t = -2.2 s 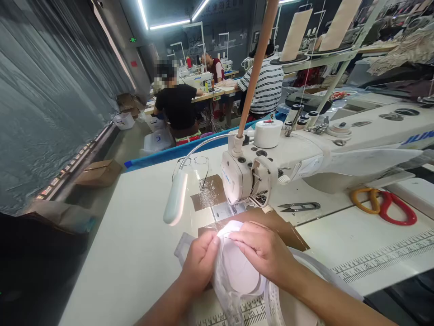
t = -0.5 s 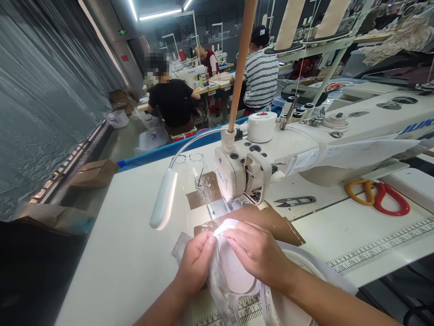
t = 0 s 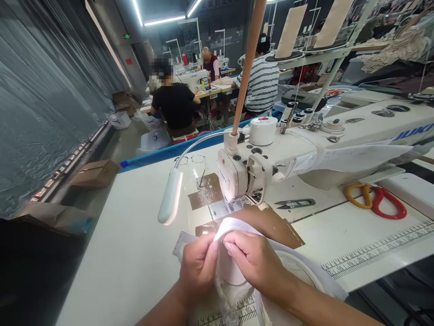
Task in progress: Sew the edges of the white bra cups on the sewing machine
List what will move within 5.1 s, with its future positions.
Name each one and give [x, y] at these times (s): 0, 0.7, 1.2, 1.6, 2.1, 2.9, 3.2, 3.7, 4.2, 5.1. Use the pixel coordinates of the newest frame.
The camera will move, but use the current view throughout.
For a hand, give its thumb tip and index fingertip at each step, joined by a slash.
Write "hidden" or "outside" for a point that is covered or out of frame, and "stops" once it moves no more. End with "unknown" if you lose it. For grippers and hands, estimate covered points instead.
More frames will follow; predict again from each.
white lace bra: [244, 288] [242, 295] [244, 296] [244, 300] [241, 297] [242, 298] [244, 301] [245, 300] [247, 292] [248, 298]
left hand: [218, 245]/[225, 252] [223, 260]/[234, 251] [220, 263]/[225, 244] [220, 263]/[227, 245] [220, 257]/[230, 242] [221, 261]/[227, 240] [222, 264]/[228, 246] [221, 263]/[230, 247] [220, 255]/[221, 268] [223, 256]/[229, 265]
right hand: [231, 242]/[237, 258] [233, 251]/[230, 262] [236, 249]/[232, 260] [238, 254]/[233, 264] [233, 253]/[227, 261] [233, 251]/[228, 259] [236, 252]/[237, 265] [236, 254]/[244, 266] [231, 237]/[233, 253] [234, 231]/[243, 247]

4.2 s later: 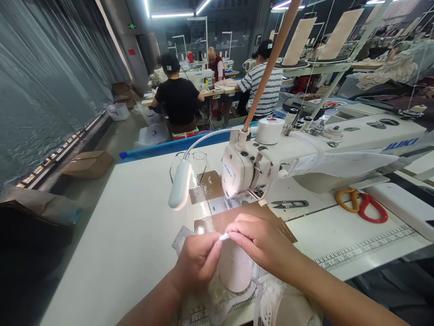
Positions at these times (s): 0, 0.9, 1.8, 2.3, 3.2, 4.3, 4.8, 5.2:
white lace bra: [245, 279] [245, 285] [246, 290] [245, 292] [245, 294] stops
hand sewing needle with white thread: hidden hidden [227, 237] [231, 233] [259, 219] [360, 190] [372, 185] [376, 185]
left hand: [220, 246]/[220, 257] [223, 246]/[228, 255] [224, 247]/[221, 264] [225, 248]/[225, 257] [226, 244]/[224, 254] [225, 245]/[223, 256] [225, 246]/[222, 259] [229, 251]/[222, 271]
right hand: [233, 229]/[234, 243] [234, 224]/[242, 239] [230, 240]/[237, 250] [228, 238]/[235, 248] [264, 217]/[264, 226] [359, 191]/[370, 194] [363, 193]/[378, 192] [366, 192]/[376, 190]

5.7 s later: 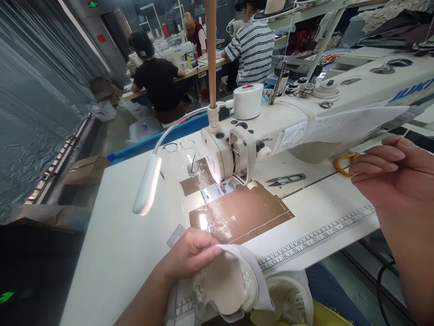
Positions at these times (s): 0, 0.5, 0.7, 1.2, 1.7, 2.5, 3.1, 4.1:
hand sewing needle with white thread: hidden hidden hidden [244, 263] [243, 263] [233, 248] [231, 244] [228, 245]
left hand: [222, 250]/[222, 261] [222, 256]/[216, 264] [222, 257]/[224, 253] [221, 264]/[228, 254] [221, 263]/[228, 254] [225, 256]/[231, 262] [225, 249]/[226, 248] [224, 252]/[227, 259]
right hand: [383, 156]/[397, 144] [395, 170]/[390, 173] [279, 255]/[271, 259] [260, 264]/[250, 265] [260, 260]/[251, 266] [257, 247]/[259, 257] [236, 243]/[234, 251] [239, 245]/[232, 256]

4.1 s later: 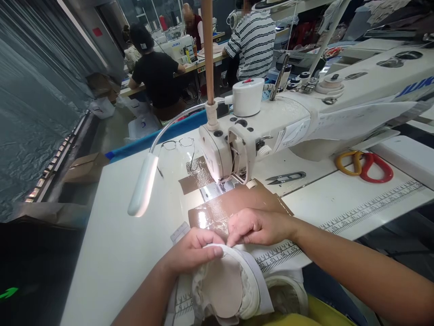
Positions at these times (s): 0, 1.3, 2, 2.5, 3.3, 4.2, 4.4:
white lace bra: [236, 284] [235, 285] [235, 286] [235, 285] [238, 276] stops
hand sewing needle with white thread: [227, 244] [227, 246] [229, 247] [229, 247] [222, 233] [213, 229] hidden
left hand: [222, 251]/[226, 257] [223, 250]/[225, 259] [223, 250]/[226, 259] [222, 249]/[226, 258] [219, 235]/[221, 246] [212, 225]/[218, 237] [211, 226]/[218, 232]
right hand: [237, 244]/[230, 255] [238, 246]/[229, 255] [235, 248]/[232, 257] [233, 250]/[232, 255] [229, 232]/[222, 236] [218, 229]/[223, 235] [217, 231]/[216, 238]

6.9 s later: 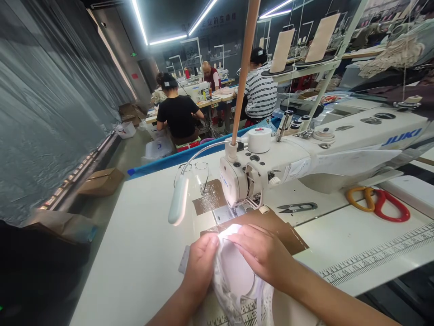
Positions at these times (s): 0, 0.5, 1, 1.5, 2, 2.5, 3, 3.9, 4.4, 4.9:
white lace bra: [248, 283] [248, 281] [248, 282] [248, 283] [248, 284] [246, 287] [246, 298] [249, 303] [253, 301] [254, 297]
hand sewing needle with white thread: [226, 238] [226, 239] [226, 238] [226, 238] [226, 238] hidden hidden hidden hidden [231, 256]
left hand: [217, 236]/[223, 250] [216, 236]/[221, 252] [217, 236]/[223, 251] [218, 236]/[224, 250] [219, 236]/[224, 251] [219, 240]/[227, 246] [226, 256]/[236, 250] [228, 269]/[239, 253] [229, 266]/[239, 249] [226, 251]/[233, 266]
right hand: [242, 242]/[230, 243] [244, 243]/[230, 242] [243, 243]/[230, 241] [243, 243]/[230, 245] [242, 242]/[229, 244] [239, 244]/[236, 255] [236, 254]/[235, 269] [238, 255]/[240, 271] [240, 254]/[259, 267] [249, 237]/[253, 252]

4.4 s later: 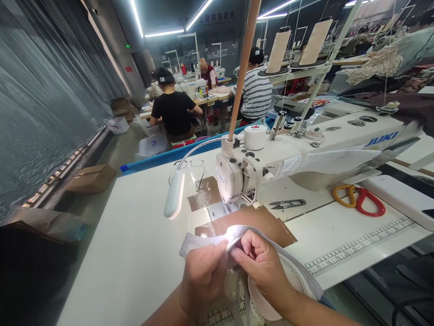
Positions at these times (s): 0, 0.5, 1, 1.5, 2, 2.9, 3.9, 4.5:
white lace bra: [245, 290] [246, 286] [246, 296] [247, 304] [243, 293] stops
hand sewing needle with white thread: hidden [225, 249] [230, 241] [258, 228] [288, 213] [355, 188] hidden [244, 273]
left hand: [223, 259]/[233, 242] [220, 245]/[227, 259] [222, 247]/[221, 265] [228, 259]/[221, 277] [223, 246]/[209, 261] [223, 247]/[212, 263] [224, 266]/[228, 267] [225, 277]/[231, 267]
right hand: [234, 247]/[251, 259] [242, 231]/[246, 245] [234, 226]/[240, 235] [230, 242]/[241, 251] [288, 210]/[290, 217] [350, 192]/[362, 191] [309, 237]/[307, 234] [262, 274]/[251, 277]

